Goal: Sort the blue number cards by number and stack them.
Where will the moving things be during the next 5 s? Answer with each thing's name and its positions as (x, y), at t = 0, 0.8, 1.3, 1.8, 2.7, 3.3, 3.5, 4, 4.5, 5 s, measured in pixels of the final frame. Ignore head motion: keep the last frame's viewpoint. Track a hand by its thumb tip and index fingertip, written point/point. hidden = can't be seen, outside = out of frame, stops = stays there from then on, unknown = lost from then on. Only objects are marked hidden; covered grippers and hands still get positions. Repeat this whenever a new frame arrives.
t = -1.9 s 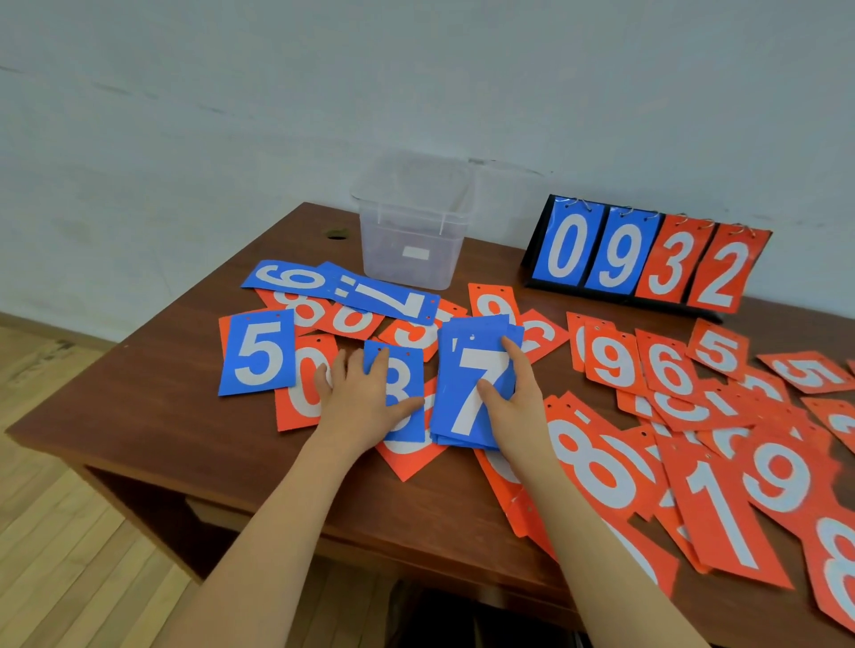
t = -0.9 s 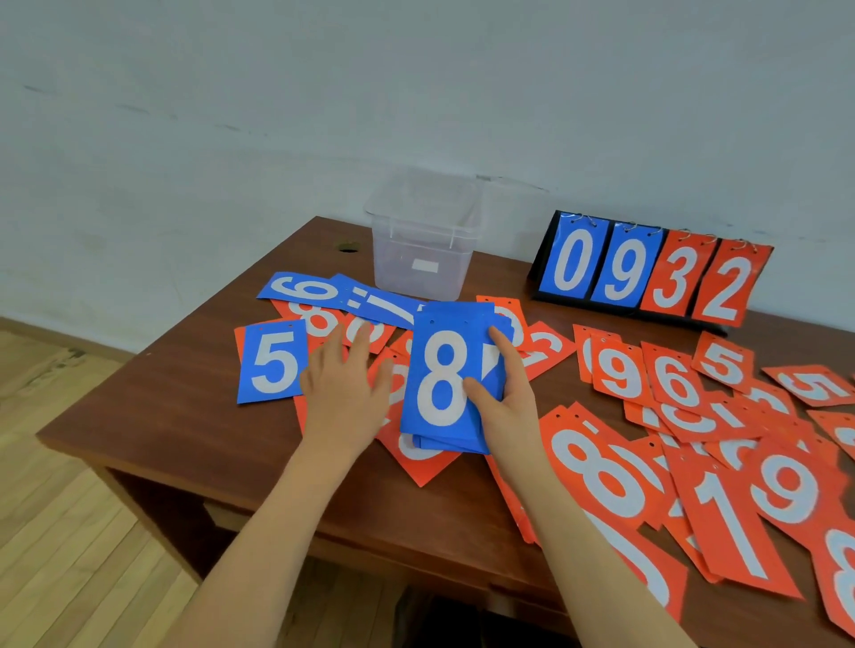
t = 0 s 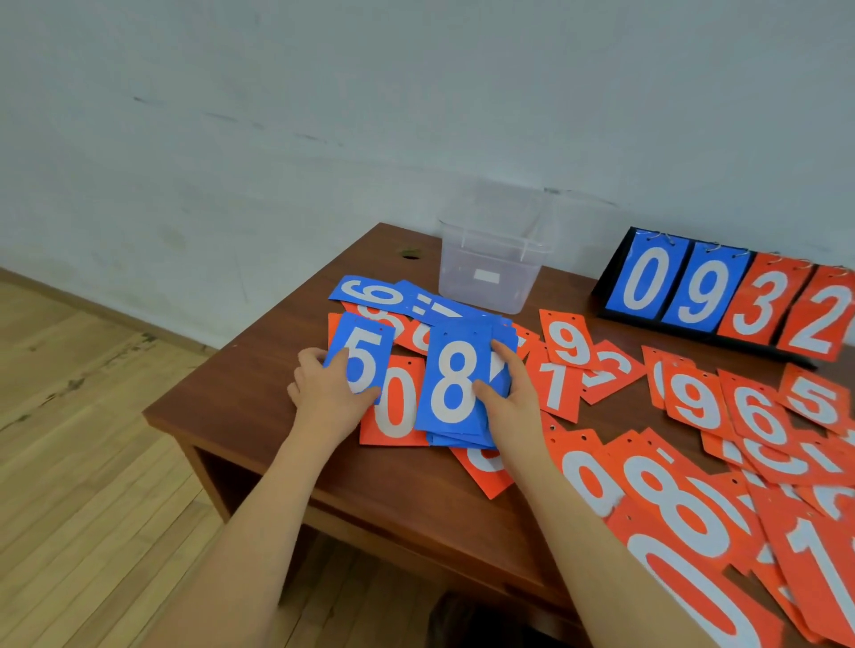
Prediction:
stack of blue number cards: (465, 381) (461, 364) (524, 343) (550, 355) (549, 347) (533, 345) (529, 333) (532, 340) (544, 362) (542, 361)
blue 5 card: (358, 355) (435, 342) (517, 338) (543, 350) (544, 343) hidden hidden hidden hidden hidden
blue 7 card: (444, 310) (449, 314) (453, 316) (472, 342) (466, 347) (506, 338) (515, 334) (518, 343) (530, 364) (527, 365)
blue 0 card: (418, 302) (418, 302) (418, 302) (418, 302) (418, 302) (418, 302) (440, 308) (436, 322) (463, 362) (464, 364)
left hand: (373, 380)/(340, 345) (408, 351)/(394, 316) (448, 325)/(435, 301) (483, 340)/(476, 334) (465, 328)/(470, 299) (497, 327)/(480, 293) (467, 318)/(450, 299) (464, 332)/(452, 322) (472, 352)/(474, 323) (479, 362)/(474, 330)
right hand: (476, 375)/(489, 341) (466, 352)/(488, 324) (533, 340)/(552, 309) (557, 352)/(576, 323) (556, 344)/(573, 315) (527, 339)/(552, 309) (537, 332)/(558, 302) (544, 334)/(558, 310) (559, 354)/(570, 328) (556, 354)/(567, 331)

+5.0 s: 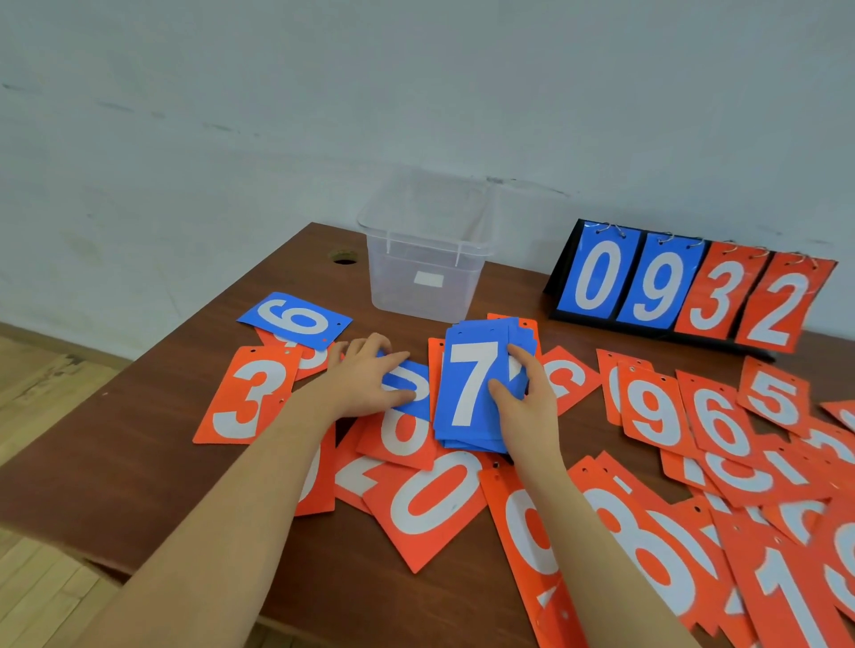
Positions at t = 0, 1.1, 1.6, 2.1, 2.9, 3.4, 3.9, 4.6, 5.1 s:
stack of blue number cards: (482, 383) (480, 382) (459, 368) (457, 361) (458, 372) (453, 355) (498, 392) (695, 516) (683, 535)
blue 0 card: (405, 383) (374, 377) (434, 364) (450, 361) (449, 372) (445, 351) hidden hidden hidden
blue 9 card: (294, 319) (294, 319) (294, 319) (315, 323) (363, 369) (353, 300) (480, 392) (702, 527) (693, 550)
left hand: (413, 387)/(409, 347) (375, 353)/(368, 334) (422, 347)/(407, 301) (366, 346)/(349, 336) (370, 375)/(376, 334) (327, 302)/(330, 255) (463, 381)/(441, 325) (644, 506)/(718, 435) (620, 534)/(668, 466)
right hand: (497, 376)/(510, 346) (494, 373)/(509, 344) (462, 365)/(486, 327) (475, 355)/(487, 325) (473, 365)/(487, 335) (474, 352)/(489, 319) (515, 396)/(562, 334) (770, 495)/(853, 453) (752, 496)/(743, 490)

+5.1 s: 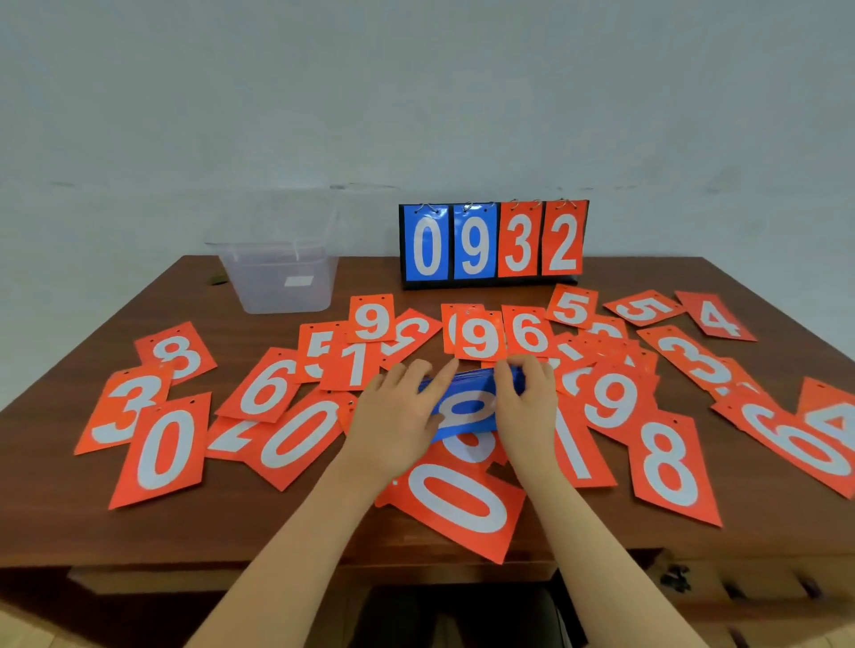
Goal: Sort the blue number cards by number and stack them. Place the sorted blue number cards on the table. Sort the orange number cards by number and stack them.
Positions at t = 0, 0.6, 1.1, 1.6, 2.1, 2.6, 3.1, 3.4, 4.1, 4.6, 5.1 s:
stack of blue number cards: (468, 404) (460, 403) (462, 402) (450, 363) (351, 306) (361, 295) (370, 302) (365, 299) stops
blue 9 card: (465, 408) (459, 409) (460, 406) (445, 367) (351, 305) (360, 294) (369, 301) (362, 299) stops
orange 0 card: (457, 498) (457, 498) (457, 498) (457, 498) (457, 498) (457, 498) (457, 498) (457, 498) (457, 498) (460, 504) (404, 421)
orange 9 card: (371, 319) (371, 319) (371, 319) (371, 319) (371, 319) (391, 331) stops
left hand: (434, 419)/(448, 360) (430, 385)/(426, 345) (430, 389)/(429, 356) (413, 377)/(433, 324) (324, 311)/(319, 277) (340, 297)/(340, 274) (368, 318)/(348, 299) (370, 324)/(353, 299) (395, 381)/(393, 352) (412, 458)/(412, 424) (393, 402)/(352, 347)
right hand: (501, 363)/(498, 362) (509, 368)/(501, 376) (484, 392)/(486, 370) (474, 346)/(473, 323) (408, 311)/(409, 289) (404, 318)/(407, 332) (384, 316)/(383, 300) (377, 309)/(373, 296) (415, 390)/(430, 368) (423, 465)/(436, 443) (417, 377)/(438, 355)

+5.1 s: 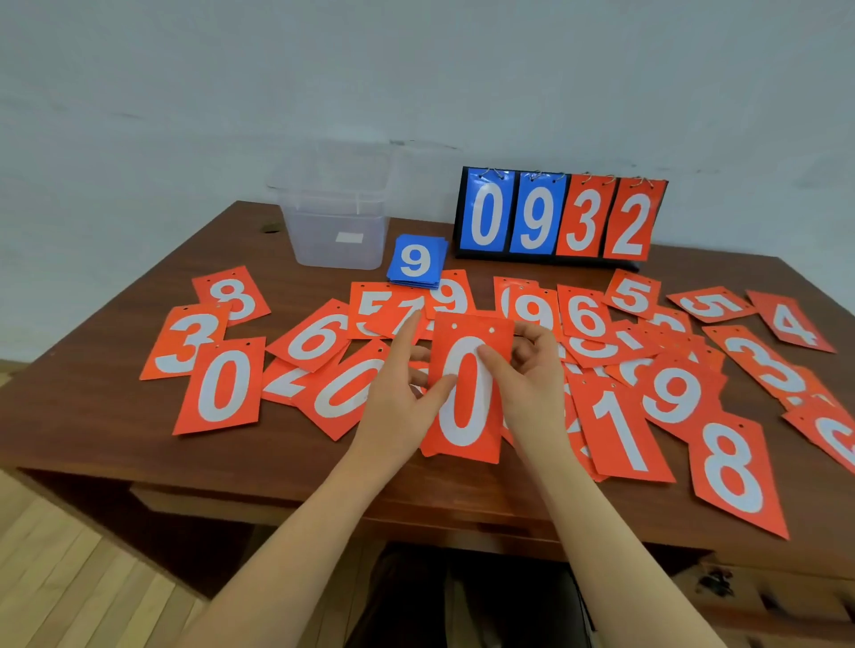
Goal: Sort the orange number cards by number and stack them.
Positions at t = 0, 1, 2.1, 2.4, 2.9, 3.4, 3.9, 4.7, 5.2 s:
orange 0 card: (466, 387) (409, 377) hidden hidden hidden hidden hidden hidden hidden
stack of orange number cards: hidden hidden (357, 381) (349, 378) (418, 373) (428, 388) (416, 386) (429, 384) (479, 386)
orange 8 card: (502, 398) (502, 384) (361, 384) (354, 381) hidden hidden hidden hidden hidden
orange 9 card: (434, 410) (434, 410) (437, 398) (436, 395) (445, 364) (431, 388) (419, 386) hidden hidden
orange 5 card: hidden hidden (482, 429) (482, 429) (482, 429) (492, 397) (498, 417) (422, 408) (482, 422)
orange 1 card: (619, 429) (619, 429) (619, 429) (619, 429) (619, 429) (619, 429) (619, 429) (619, 429) (597, 409)
left hand: (457, 367)/(419, 306) (402, 378)/(366, 324) (353, 381)/(323, 325) (344, 379)/(315, 322) (417, 371)/(383, 311) (420, 385)/(391, 337) (406, 381)/(377, 335) (427, 382)/(392, 333) (462, 375)/(435, 322)
right hand: (482, 345)/(505, 325) (513, 382)/(526, 356) (425, 399)/(471, 381) (437, 396)/(461, 371) (466, 368)/(486, 345) (499, 399)/(492, 384) (490, 402)/(512, 372) (465, 374)/(472, 359) (578, 415)/(593, 391)

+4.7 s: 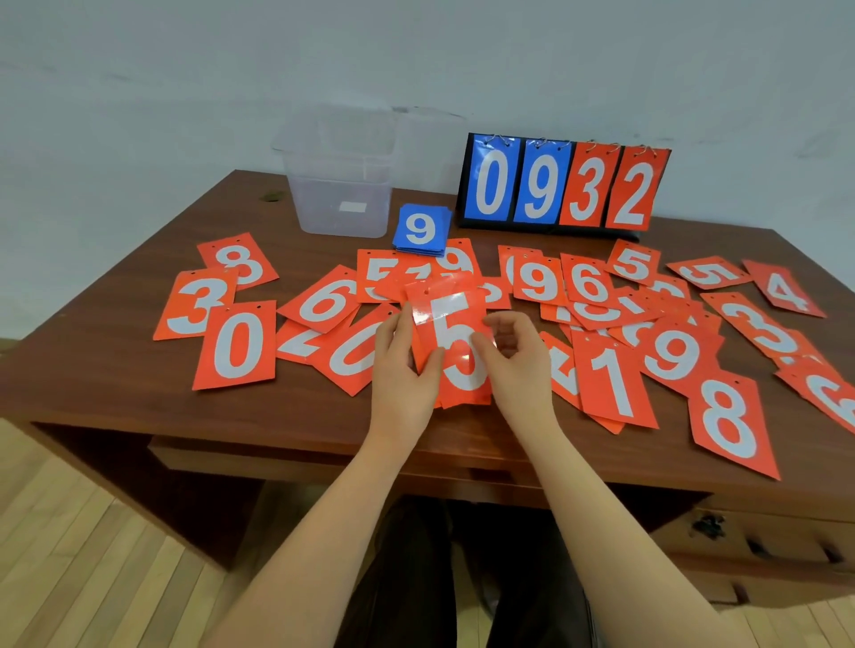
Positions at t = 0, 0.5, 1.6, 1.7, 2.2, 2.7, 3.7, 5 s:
stack of orange number cards: (444, 341) (491, 342) (503, 327) (501, 328) (478, 348) (480, 356) (609, 367) (534, 360)
orange 5 card: (456, 339) (515, 348) (573, 342) (570, 343) hidden hidden hidden hidden
orange 1 card: (613, 381) (605, 370) (578, 335) (568, 335) (486, 352) (488, 360) hidden hidden
orange 5 card: (566, 374) (566, 374) (566, 374) (566, 374) (556, 388) (554, 385) (622, 377) (542, 370)
orange 8 card: (729, 418) (729, 418) (729, 418) (729, 418) (729, 418) (729, 418) (725, 407) (634, 366)
left hand: (441, 338)/(407, 292) (476, 331)/(449, 280) (489, 317)/(466, 267) (496, 320)/(471, 271) (461, 339)/(431, 289) (462, 346)/(437, 298) (593, 352)/(569, 302) (518, 348)/(495, 298)
right hand: (478, 331)/(484, 317) (585, 371)/(598, 350) (611, 331)/(620, 313) (598, 332)/(607, 314) (563, 376)/(581, 357) (564, 384)/(583, 363) (708, 411)/(710, 393) (668, 375)/(690, 353)

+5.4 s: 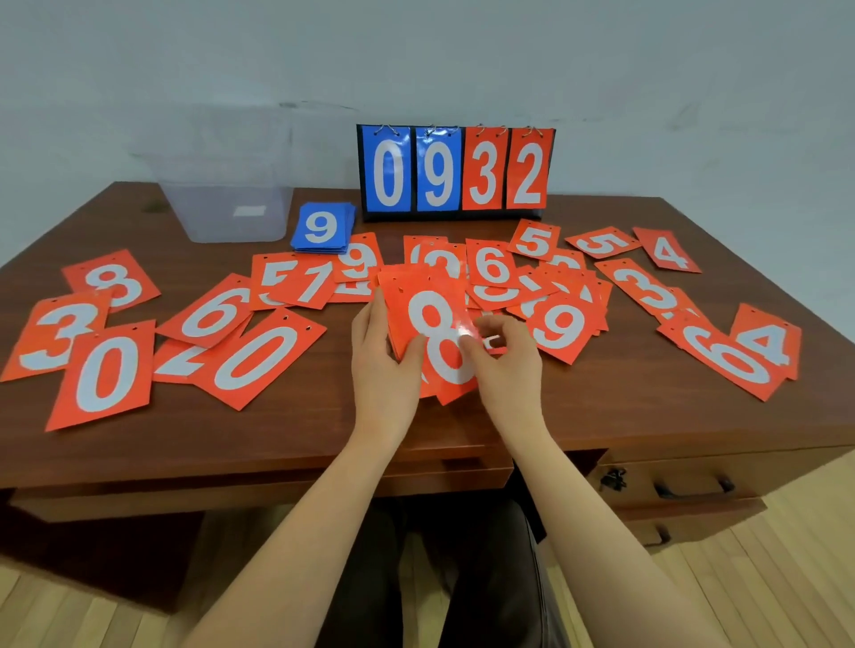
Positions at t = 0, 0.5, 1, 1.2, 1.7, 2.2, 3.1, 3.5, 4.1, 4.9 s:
stack of orange number cards: (421, 334) (399, 339) (407, 346) (403, 346) (394, 339) (416, 323) (456, 324) (455, 336) (437, 334) (457, 279)
orange 8 card: (440, 335) (403, 343) (410, 352) (406, 352) (396, 344) (419, 328) hidden hidden hidden hidden
orange 0 card: (489, 334) (466, 339) (470, 357) (467, 354) (472, 325) (531, 313) (458, 320) (455, 333) (436, 331) hidden
orange 9 card: (561, 325) (561, 325) (561, 325) (561, 325) (561, 325) (554, 328) (540, 334) (524, 367) (537, 326) (461, 282)
left hand: (421, 325)/(378, 280) (382, 327)/(347, 286) (392, 336)/(362, 292) (389, 336)/(361, 295) (373, 331)/(341, 296) (400, 313)/(376, 270) (440, 314)/(413, 278) (438, 328)/(412, 290) (415, 322)/(395, 281) (441, 269)/(416, 233)
right hand: (466, 328)/(476, 314) (472, 354)/(468, 346) (461, 366)/(496, 340) (461, 368)/(489, 339) (500, 326)/(511, 305) (561, 320)/(575, 301) (527, 348)/(520, 338) (517, 358)/(553, 341) (562, 320)/(583, 301) (529, 287)/(563, 282)

